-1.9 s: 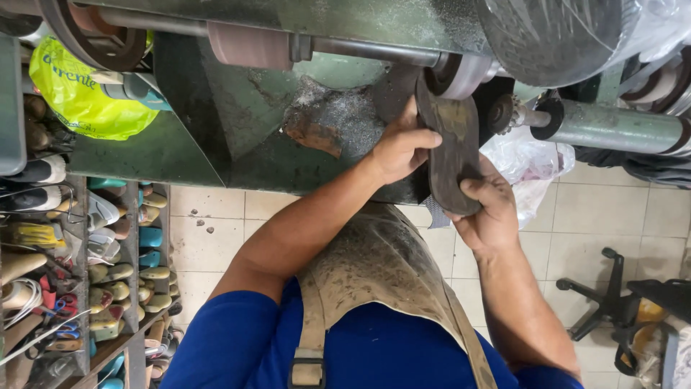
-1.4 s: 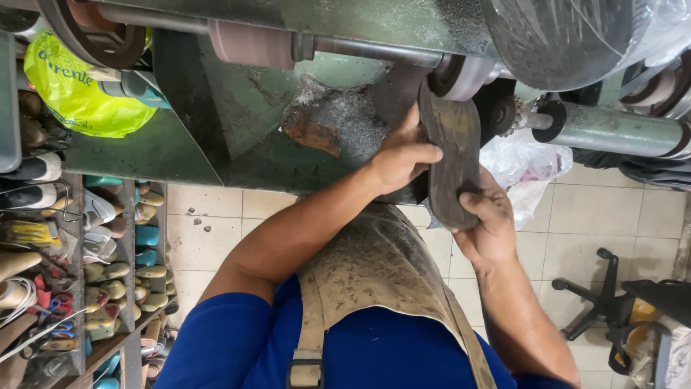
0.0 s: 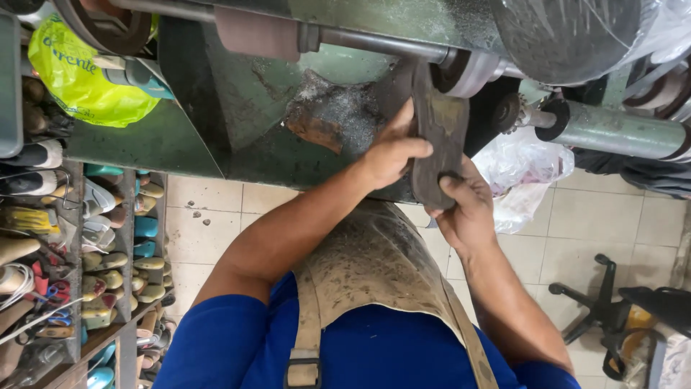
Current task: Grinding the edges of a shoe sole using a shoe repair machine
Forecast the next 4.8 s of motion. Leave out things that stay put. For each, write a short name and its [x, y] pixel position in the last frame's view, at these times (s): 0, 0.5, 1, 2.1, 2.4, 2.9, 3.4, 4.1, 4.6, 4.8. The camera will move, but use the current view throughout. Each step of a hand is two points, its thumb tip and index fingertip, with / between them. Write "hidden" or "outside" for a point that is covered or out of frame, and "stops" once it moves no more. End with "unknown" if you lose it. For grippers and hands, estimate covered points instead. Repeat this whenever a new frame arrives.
dark shoe sole: [441, 134] [429, 118] [429, 105] [437, 120] [443, 105] [446, 109] [405, 169] [453, 150] [439, 123] [433, 121]
left hand: [433, 155]/[431, 91] [432, 153]/[428, 90] [432, 131]/[429, 72] [431, 165]/[436, 108] [440, 134]/[446, 106] [440, 147]/[453, 104] [392, 159]/[387, 121] [451, 153]/[467, 134] [439, 149]/[450, 115] [437, 147]/[441, 116]
right hand: [441, 180]/[442, 158] [435, 161]/[435, 141] [437, 135]/[435, 119] [437, 163]/[440, 145] [448, 135]/[448, 124] [447, 146]/[449, 131] [410, 224]/[409, 206] [461, 192]/[458, 176] [444, 162]/[439, 138] [441, 164]/[437, 141]

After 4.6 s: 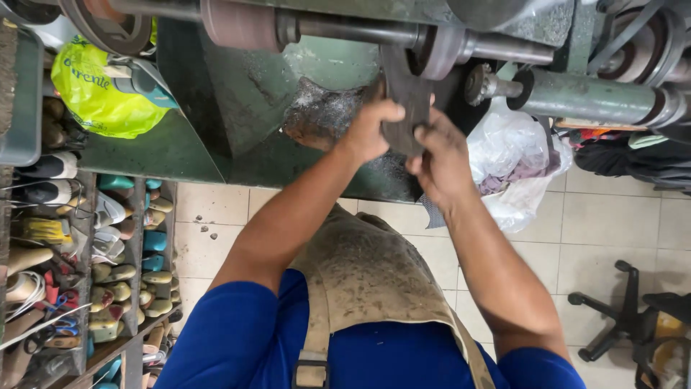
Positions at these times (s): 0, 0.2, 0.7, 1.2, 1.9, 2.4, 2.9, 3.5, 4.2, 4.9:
dark shoe sole: [407, 93] [401, 92] [389, 79] [396, 92] [398, 85] [410, 102] [410, 115] [399, 92] stops
left hand: [407, 115]/[416, 83] [405, 114]/[407, 85] [391, 99]/[393, 67] [394, 120]/[397, 78] [398, 106]/[400, 71] [403, 137]/[410, 86] [402, 114]/[406, 78] [390, 87]/[392, 68] [392, 109]/[400, 67] [383, 89]/[376, 42]
right hand: [416, 131]/[411, 111] [413, 134]/[410, 114] [402, 113]/[400, 92] [410, 136]/[407, 113] [412, 121]/[411, 104] [419, 145]/[419, 123] [420, 163]/[417, 139] [411, 129]/[406, 112] [409, 123]/[406, 105] [412, 133]/[405, 111]

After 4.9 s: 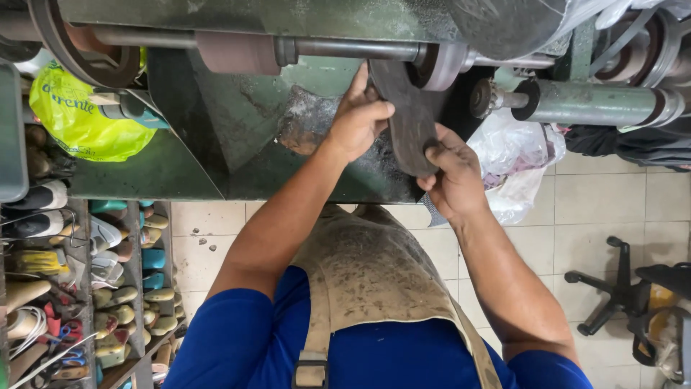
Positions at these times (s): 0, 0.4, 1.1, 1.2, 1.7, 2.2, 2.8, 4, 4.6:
dark shoe sole: [408, 113] [414, 117] [436, 147] [435, 147] [423, 134] [423, 126] [429, 112] [385, 179] [408, 121]
left hand: [393, 108]/[381, 59] [398, 113]/[389, 66] [420, 145]/[407, 92] [418, 147]/[406, 92] [411, 141]/[405, 86] [415, 155]/[413, 90] [419, 140]/[417, 84] [325, 154]/[355, 153] [398, 125]/[404, 83]
right hand: [427, 153]/[418, 131] [434, 159]/[424, 132] [452, 199]/[452, 167] [452, 204]/[453, 172] [435, 186]/[436, 155] [427, 177]/[432, 154] [435, 152]/[437, 131] [426, 152]/[426, 137] [422, 155]/[419, 123]

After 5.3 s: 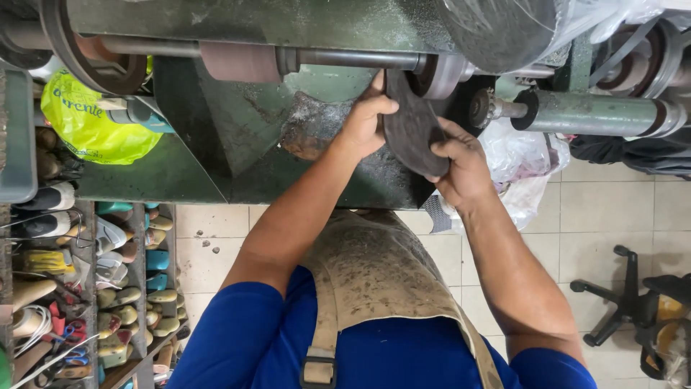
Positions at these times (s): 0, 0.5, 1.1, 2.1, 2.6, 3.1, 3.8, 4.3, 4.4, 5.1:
dark shoe sole: [409, 119] [426, 145] [417, 136] [424, 112] [431, 116] [434, 110] [420, 117] [412, 123] [412, 114] [410, 130]
left hand: [396, 107]/[404, 76] [413, 144]/[413, 85] [404, 137]/[400, 78] [420, 132]/[426, 96] [432, 144]/[434, 113] [438, 135]/[445, 108] [414, 121]/[418, 90] [412, 142]/[407, 107] [408, 125]/[406, 95] [393, 120]/[401, 79]
right hand: [434, 150]/[425, 122] [449, 185]/[444, 147] [438, 173]/[431, 136] [440, 134]/[433, 108] [452, 146]/[447, 123] [459, 141]/[455, 125] [444, 146]/[435, 120] [438, 160]/[430, 134] [435, 143]/[427, 119] [437, 171]/[426, 142]

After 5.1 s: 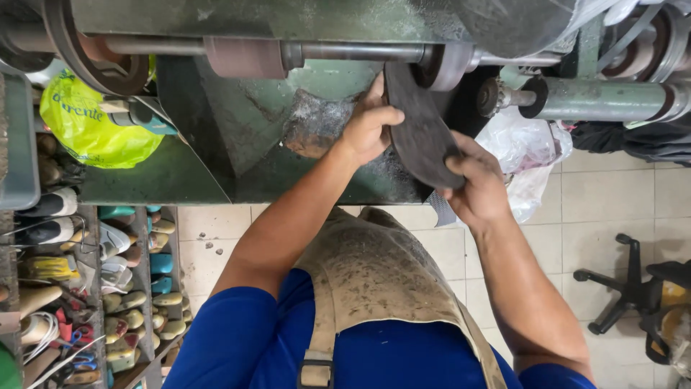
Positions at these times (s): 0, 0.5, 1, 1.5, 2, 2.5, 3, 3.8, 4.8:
dark shoe sole: [418, 125] [439, 155] [425, 136] [436, 151] [424, 94] [439, 101] [446, 97] [404, 157] [437, 105]
left hand: [401, 116]/[407, 75] [422, 149]/[414, 88] [421, 135]/[408, 73] [426, 154]/[420, 93] [427, 111]/[432, 83] [449, 119]/[444, 90] [455, 110]/[447, 81] [387, 169]/[393, 140] [428, 124]/[434, 75]
right hand: [448, 165]/[435, 136] [466, 200]/[462, 165] [448, 181]/[444, 152] [460, 195]/[457, 163] [442, 106]/[444, 96] [457, 114]/[454, 105] [456, 103]/[454, 95] [419, 135]/[417, 128] [442, 136]/[440, 117]

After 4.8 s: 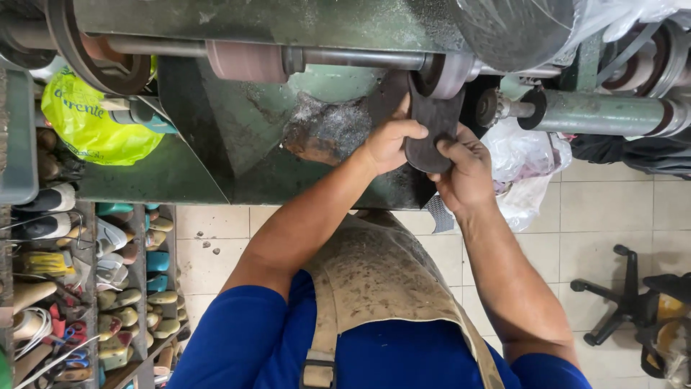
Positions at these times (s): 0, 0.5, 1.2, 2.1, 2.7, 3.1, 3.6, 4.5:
dark shoe sole: [434, 117] [437, 121] [425, 116] [420, 108] [454, 208] [508, 226] [662, 210] outside
left hand: [425, 135]/[433, 87] [428, 146]/[437, 103] [422, 133]/[418, 80] [418, 126]/[420, 85] [437, 198]/[433, 158] [503, 193]/[503, 192] [644, 208]/[660, 159] outside
right hand: [439, 148]/[437, 129] [438, 149]/[440, 137] [433, 141]/[427, 123] [430, 125]/[428, 112] [462, 248]/[463, 231] [503, 259]/[506, 247] [657, 244]/[673, 219] outside

